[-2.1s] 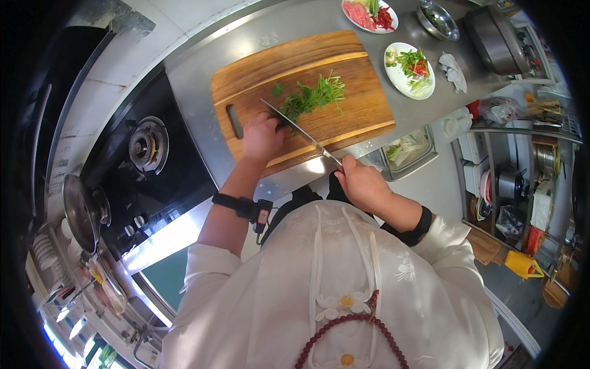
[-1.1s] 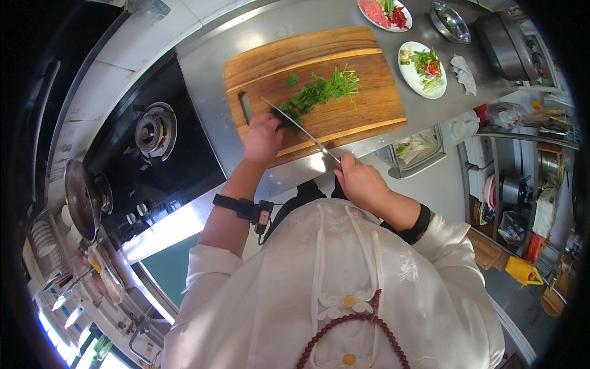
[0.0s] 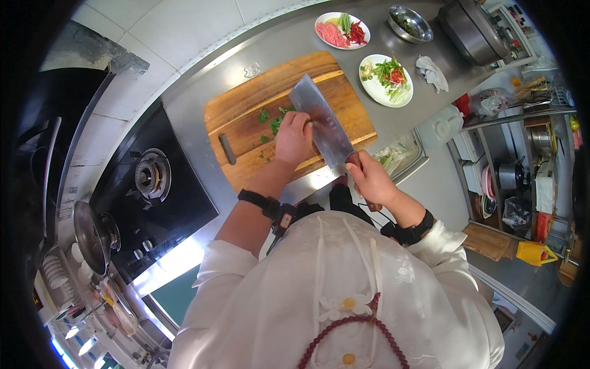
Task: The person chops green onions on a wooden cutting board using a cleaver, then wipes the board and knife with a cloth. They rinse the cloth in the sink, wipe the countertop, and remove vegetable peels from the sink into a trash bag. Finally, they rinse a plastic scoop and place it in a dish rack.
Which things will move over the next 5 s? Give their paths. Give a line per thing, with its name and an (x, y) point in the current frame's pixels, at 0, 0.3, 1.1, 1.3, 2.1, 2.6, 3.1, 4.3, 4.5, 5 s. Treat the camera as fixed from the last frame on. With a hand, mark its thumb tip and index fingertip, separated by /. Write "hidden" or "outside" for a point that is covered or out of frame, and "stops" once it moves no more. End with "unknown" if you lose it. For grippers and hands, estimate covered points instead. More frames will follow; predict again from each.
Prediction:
cleaver with wooden handle: (324, 127) (338, 120) (323, 134) (321, 130) (332, 147) (339, 153) (404, 116) (430, 98) stops
bunch of chopped green herbs: (282, 118) (297, 121) (286, 134) (286, 132) (296, 128) (327, 112) (384, 78) (383, 91) (387, 90) (382, 93)
left hand: (309, 125)/(305, 119) (274, 121)/(270, 116) (268, 123)/(265, 119) (264, 114)/(268, 116) (299, 136)/(282, 106) (335, 116)/(323, 102) (390, 84)/(385, 77) (383, 97)/(382, 92) (388, 96)/(387, 88) (385, 84)/(383, 77)
right hand: (348, 166)/(355, 167) (364, 163)/(371, 160) (360, 167)/(364, 158) (362, 170)/(366, 156) (352, 181)/(349, 184) (351, 179)/(351, 182) (410, 138)/(407, 143) (434, 132)/(431, 136) stops

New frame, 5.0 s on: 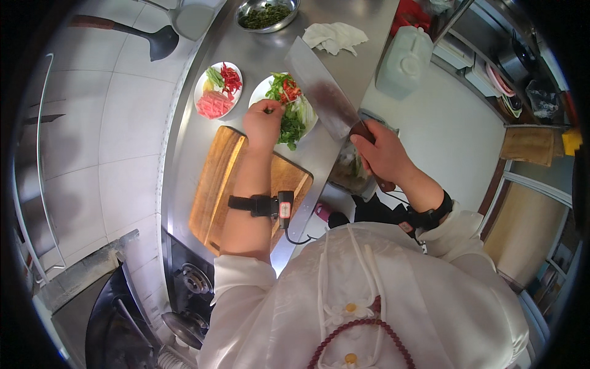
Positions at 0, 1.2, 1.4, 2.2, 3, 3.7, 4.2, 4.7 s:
cleaver with wooden handle: (327, 94) (323, 129) (318, 138) (281, 186) (282, 191) (341, 120) (349, 105) (383, 93)
left hand: (284, 112)/(279, 105) (230, 122)/(264, 118) (226, 125)/(251, 120) (240, 228)/(237, 227) (269, 216)/(264, 212) (280, 124)/(277, 120) (280, 128)/(276, 119) (282, 91)/(279, 80)
right hand: (354, 139)/(356, 140) (359, 169)/(363, 167) (358, 172)/(361, 168) (328, 212)/(329, 206) (326, 220)/(329, 215) (380, 173)/(381, 170) (390, 146)/(392, 150) (416, 140)/(416, 143)

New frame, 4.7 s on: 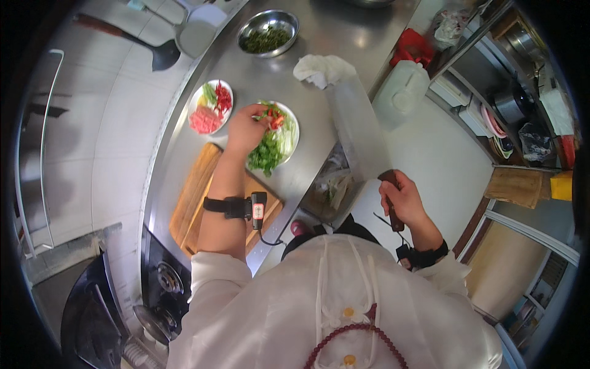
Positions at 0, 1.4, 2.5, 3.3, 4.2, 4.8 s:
cleaver with wooden handle: (360, 134) (237, 261) (254, 204) (236, 259) (208, 242) (215, 261)
white cloth: (323, 70) (219, 270) (201, 271) (207, 250) (224, 259) (199, 261)
left hand: (267, 119)/(266, 108) (210, 269)/(215, 256) (202, 273)/(199, 268) (215, 250)/(206, 244) (227, 267)/(221, 255) (186, 271)/(188, 257)
right hand: (384, 182)/(384, 186) (278, 280)/(281, 280) (279, 223)/(284, 224) (250, 271)/(256, 269) (237, 261)/(245, 260) (258, 277)/(246, 269)

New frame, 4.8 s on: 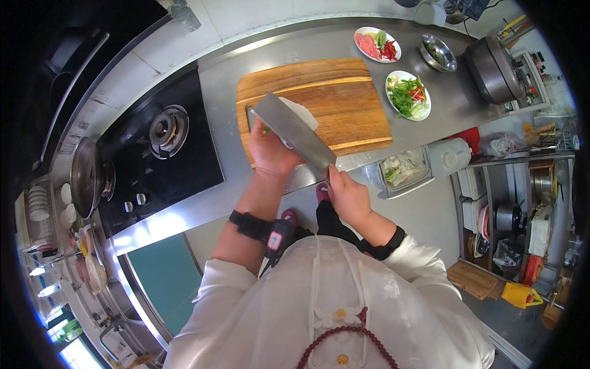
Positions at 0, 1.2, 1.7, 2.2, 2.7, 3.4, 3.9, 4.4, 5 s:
cleaver with wooden handle: (297, 137) (365, 106) (299, 94) (279, 134) (261, 131) (313, 165) (356, 150) (279, 161) (251, 172)
white cloth: (300, 116) (231, 163) (235, 159) (239, 163) (258, 151) (247, 130) (234, 169) (236, 174) (237, 148)
left hand: (262, 116)/(287, 103) (218, 160)/(216, 155) (224, 160)/(221, 155) (227, 163)/(224, 159) (241, 141)/(246, 134) (228, 119)/(229, 116) (219, 159)/(221, 157) (219, 165)/(221, 162) (206, 149)/(223, 136)
right hand: (330, 186)/(332, 167) (369, 136)/(383, 117) (326, 114)/(324, 92) (316, 151)/(306, 123) (294, 172)/(300, 154) (343, 208)/(349, 181) (362, 184)/(377, 163) (304, 192)/(308, 163) (301, 211)/(282, 193)

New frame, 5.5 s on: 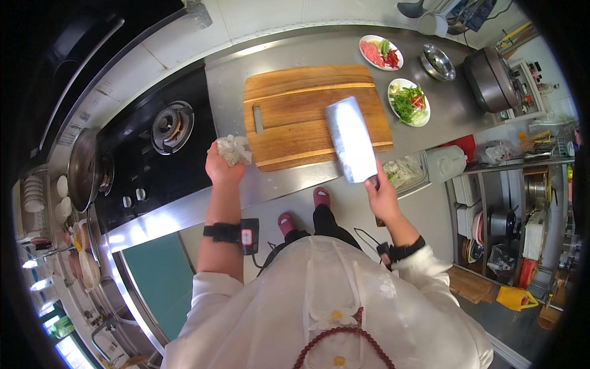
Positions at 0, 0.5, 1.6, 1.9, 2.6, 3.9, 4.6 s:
cleaver with wooden handle: (352, 143) (359, 106) (249, 133) (229, 154) (330, 142) (320, 136) (318, 114)
white cloth: (234, 149) (222, 172) (231, 163) (233, 141) (228, 143) (221, 182) (228, 183)
left hand: (216, 142)/(223, 136) (205, 166)/(212, 161) (209, 163)/(216, 152) (212, 144)/(221, 136) (209, 140)/(218, 130) (202, 179)/(211, 168) (210, 178)/(217, 169)
right hand: (367, 184)/(376, 162) (368, 129)/(377, 117) (287, 154)/(280, 129) (290, 173)/(272, 159) (355, 187)/(353, 174) (332, 161)/(338, 168) (328, 131)/(336, 137)

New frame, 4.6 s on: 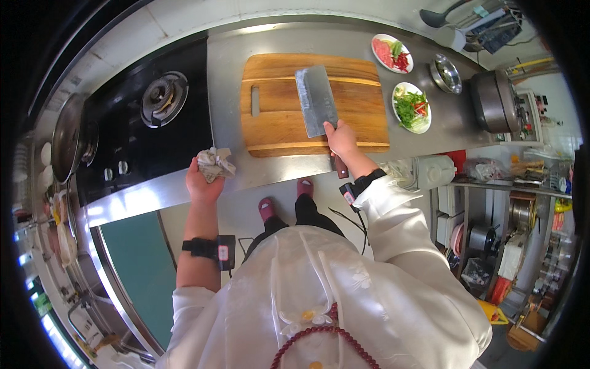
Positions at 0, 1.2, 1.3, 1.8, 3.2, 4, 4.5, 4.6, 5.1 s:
cleaver with wooden handle: (318, 104) (256, 159) (273, 162) (285, 121) hidden hidden hidden hidden hidden
white cloth: (215, 163) (224, 125) (216, 128) (256, 151) (197, 149) (204, 187) (201, 193) (191, 188) (148, 201)
left hand: (197, 157)/(206, 148) (192, 128)/(203, 122) (190, 124)/(198, 116) (241, 126)/(260, 117) (171, 148)/(180, 136) (184, 202)/(187, 185) (179, 201)/(180, 188) (170, 196)/(170, 184) (133, 197)/(137, 189)
right hand: (326, 123)/(333, 131) (306, 191)/(296, 169) (321, 194)/(318, 174) (313, 160)/(308, 164) unknown

